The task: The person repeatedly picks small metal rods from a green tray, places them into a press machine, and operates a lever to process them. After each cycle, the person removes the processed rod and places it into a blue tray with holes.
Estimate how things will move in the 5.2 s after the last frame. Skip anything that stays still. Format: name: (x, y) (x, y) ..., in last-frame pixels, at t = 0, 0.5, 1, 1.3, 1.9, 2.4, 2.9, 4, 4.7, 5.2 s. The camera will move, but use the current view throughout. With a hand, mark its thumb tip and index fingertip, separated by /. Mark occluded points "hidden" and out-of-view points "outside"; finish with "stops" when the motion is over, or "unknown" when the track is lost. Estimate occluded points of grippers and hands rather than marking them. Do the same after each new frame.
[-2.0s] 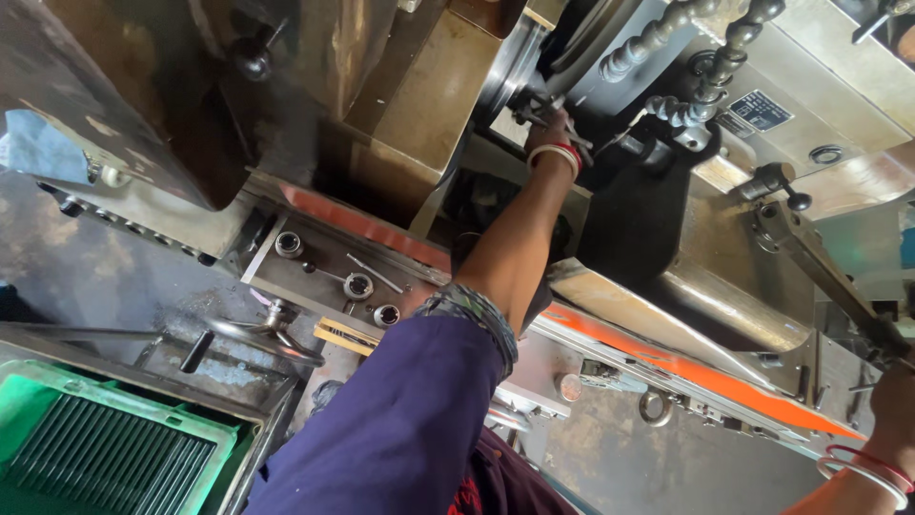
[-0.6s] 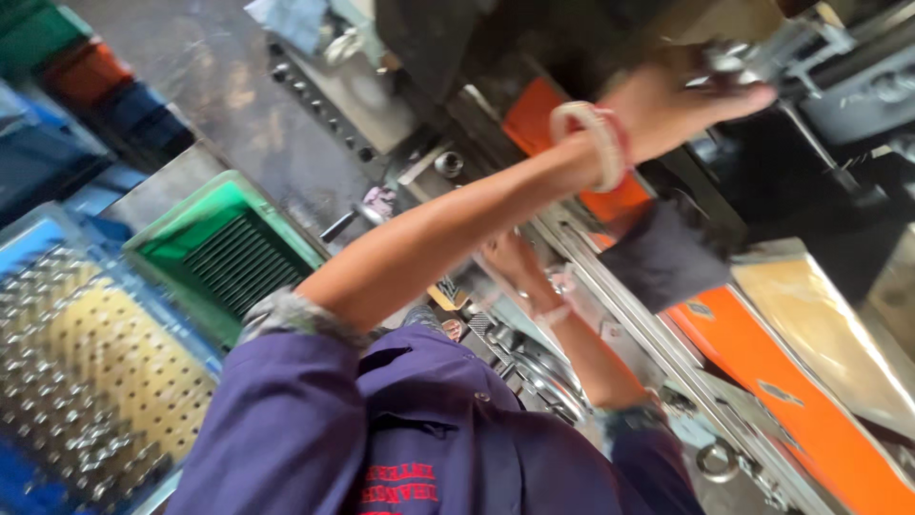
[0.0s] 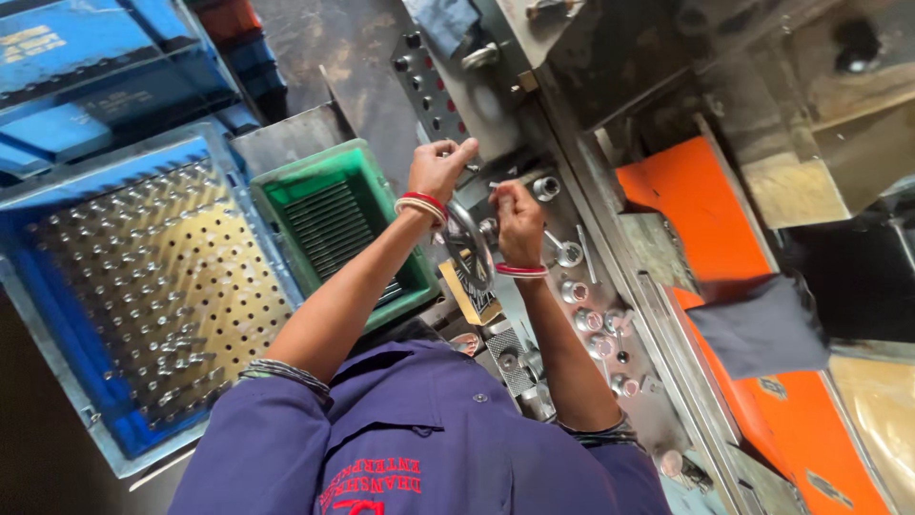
small steel rod: (460, 162) (427, 197) (328, 239) (341, 273) hidden hidden hidden hidden hidden hidden
small steel rod: hidden hidden hidden hidden hidden (245, 212) (353, 233) (384, 269) (344, 260) (407, 253)
dark metal rod clamp: (443, 153) (352, 167) (248, 183) (177, 261) (196, 224) (212, 192) (327, 207) (370, 250) (334, 209) (422, 215)
small hex key: (493, 185) (424, 207) (357, 229) (324, 263) (333, 276) (339, 214) hidden (395, 279) hidden hidden
left hand: (475, 138)/(466, 162) (438, 171)/(434, 190) (223, 151)/(243, 177) (191, 230)/(207, 256) (232, 204)/(236, 210) (232, 186)/(226, 204) (323, 184)/(334, 196) (397, 250)/(394, 269) (332, 181)/(330, 199) (432, 189)/(435, 189)
right hand: (497, 178)/(486, 188) (429, 199)/(439, 204) (345, 251)/(343, 236) (325, 266)/(325, 264) (321, 280)/(323, 273) (332, 240)/(333, 222) (383, 250)/(399, 260) (398, 301)/(405, 292) (482, 328)/(487, 344) (569, 495)/(567, 499)

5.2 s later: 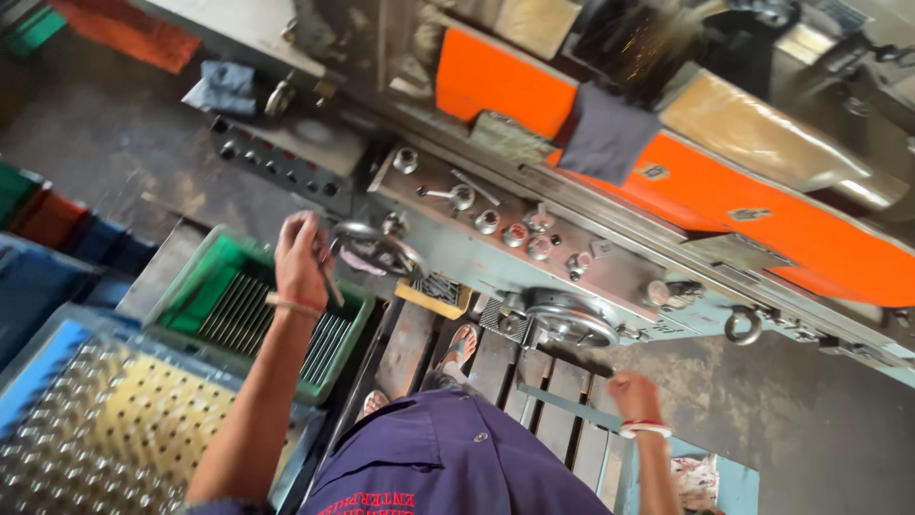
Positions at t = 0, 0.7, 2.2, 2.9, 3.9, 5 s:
long metal lever: hidden (914, 153) (910, 159) (910, 161) outside (913, 166)
small steel rod: (329, 282) (647, 45) hidden (659, 82) (676, 64) hidden
left hand: (309, 217)/(312, 216) outside (665, 68)/(660, 70) (688, 20)/(679, 41) outside/(670, 10) outside/(656, 3)
right hand: (609, 377)/(611, 381) outside outside outside outside outside

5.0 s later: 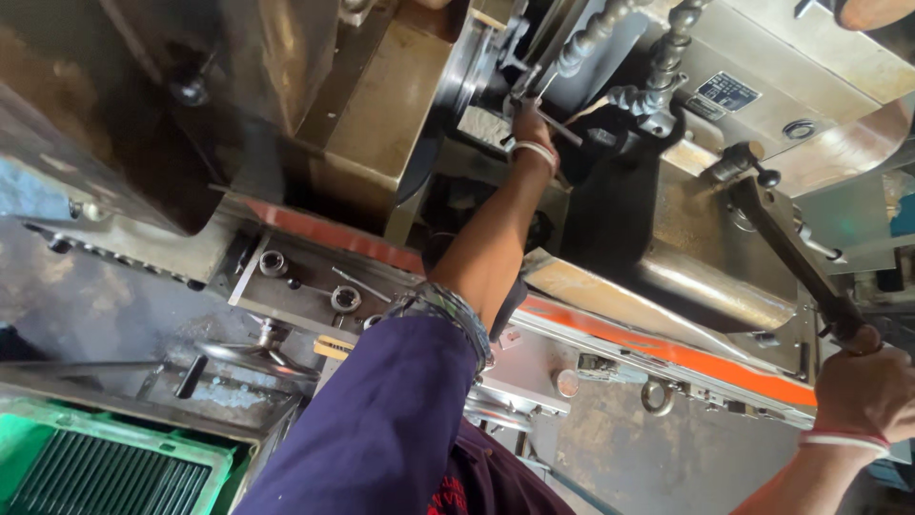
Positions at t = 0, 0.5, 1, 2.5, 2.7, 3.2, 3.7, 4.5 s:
long metal lever: (801, 265) (810, 264) (819, 263) (818, 258) (803, 266) (810, 262) hidden hidden
small steel rod: (558, 127) (548, 126) (538, 126) (534, 124) (535, 124) hidden hidden (77, 390)
dark metal rod clamp: (523, 97) (502, 117) (495, 119) (489, 120) (489, 121) hidden hidden (46, 400)
left hand: (530, 74)/(540, 84) (527, 101)/(538, 114) (523, 89)/(522, 88) (517, 81)/(524, 82) (516, 81)/(523, 81) (530, 84)/(540, 89) (391, 182)/(354, 135) (39, 377)/(66, 391)

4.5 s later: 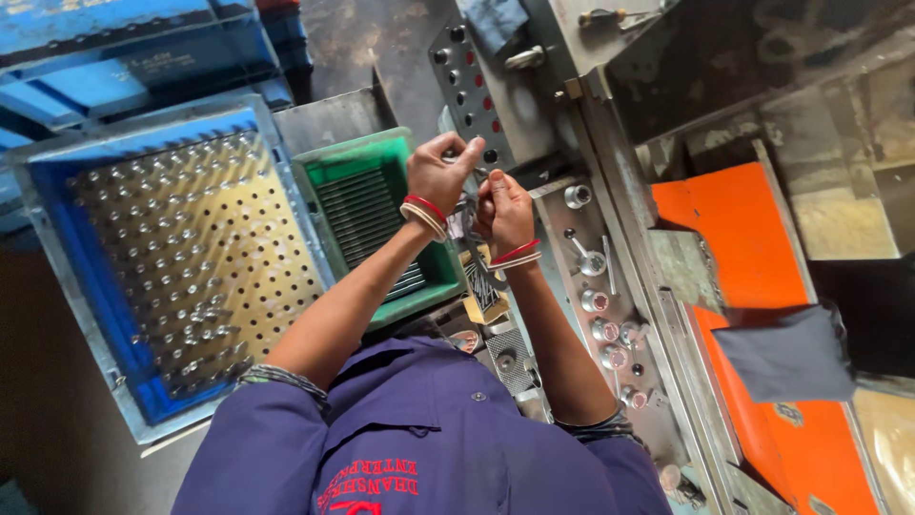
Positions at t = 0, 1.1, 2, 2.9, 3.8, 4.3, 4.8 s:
small steel rod: (472, 167) hidden (381, 263) hidden hidden hidden hidden
small steel rod: hidden hidden hidden (399, 234) (429, 260) (425, 275) (415, 274)
dark metal rod clamp: (450, 156) (148, 253) hidden (363, 206) (412, 245) (420, 230) (428, 217)
small hex key: (485, 173) (365, 237) (396, 250) hidden (450, 286) (433, 286) hidden
left hand: (479, 142)/(467, 162) (163, 213)/(181, 235) (209, 176)/(206, 164) (363, 176)/(374, 192) (447, 242)/(436, 257) (444, 248)/(431, 269) (435, 194)/(431, 211)
right hand: (499, 170)/(484, 194) (364, 246)/(365, 241) (387, 255)/(390, 248) (433, 255)/(444, 267) (452, 307)/(457, 293) (439, 298)/(436, 315) (495, 316)/(486, 341)

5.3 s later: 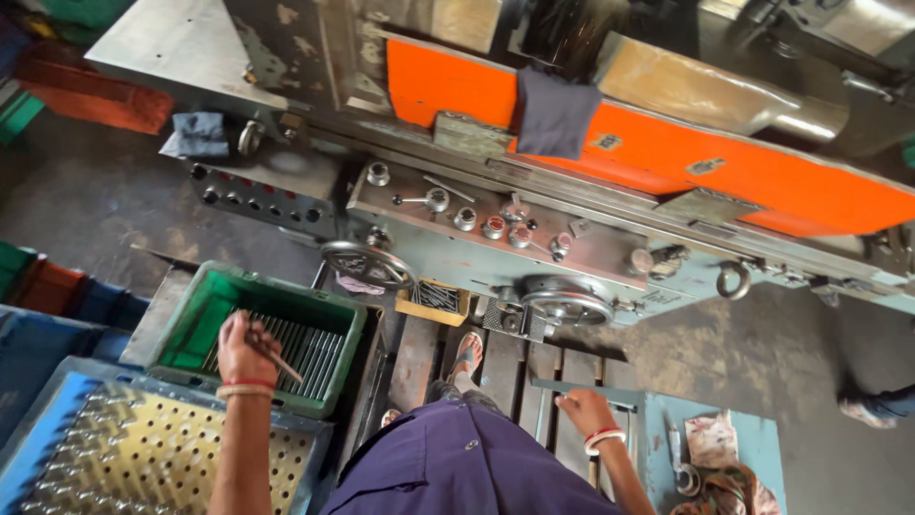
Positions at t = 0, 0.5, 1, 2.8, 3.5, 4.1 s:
small steel rod: (279, 360) (360, 126) (577, 21) (594, 79) (607, 54) (605, 60)
dark metal rod clamp: (253, 336) (339, 71) hidden hidden hidden hidden
left hand: (238, 305)/(240, 305) (358, 62)/(360, 66) outside (609, 5)/(612, 21) outside outside
right hand: (553, 390)/(570, 400) (752, 276)/(764, 271) outside outside outside outside

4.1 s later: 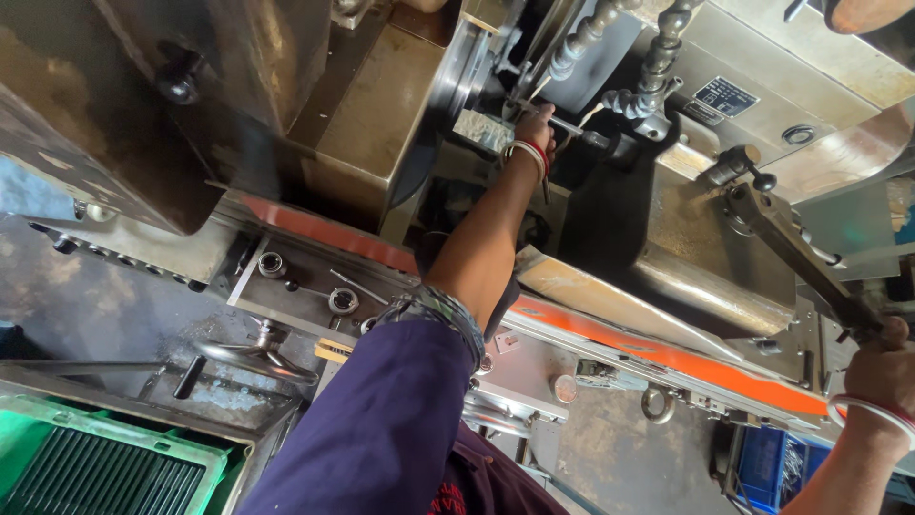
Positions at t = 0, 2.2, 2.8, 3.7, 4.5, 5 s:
small steel rod: (558, 123) (525, 130) (347, 239) outside outside hidden
small steel rod: (545, 183) (552, 118) (500, 152) hidden hidden hidden
dark metal rod clamp: (520, 100) (488, 122) (339, 218) (4, 434) outside outside
dark metal rod clamp: hidden (515, 101) (453, 135) hidden hidden hidden
small hex key: hidden hidden hidden (28, 430) outside outside
left hand: (556, 90)/(560, 103) (516, 90)/(526, 91) (454, 187)/(435, 143) outside/(28, 415) outside outside
right hand: (892, 337)/(877, 364) (867, 358)/(909, 357) (325, 343)/(320, 314) (36, 413)/(55, 441) outside outside

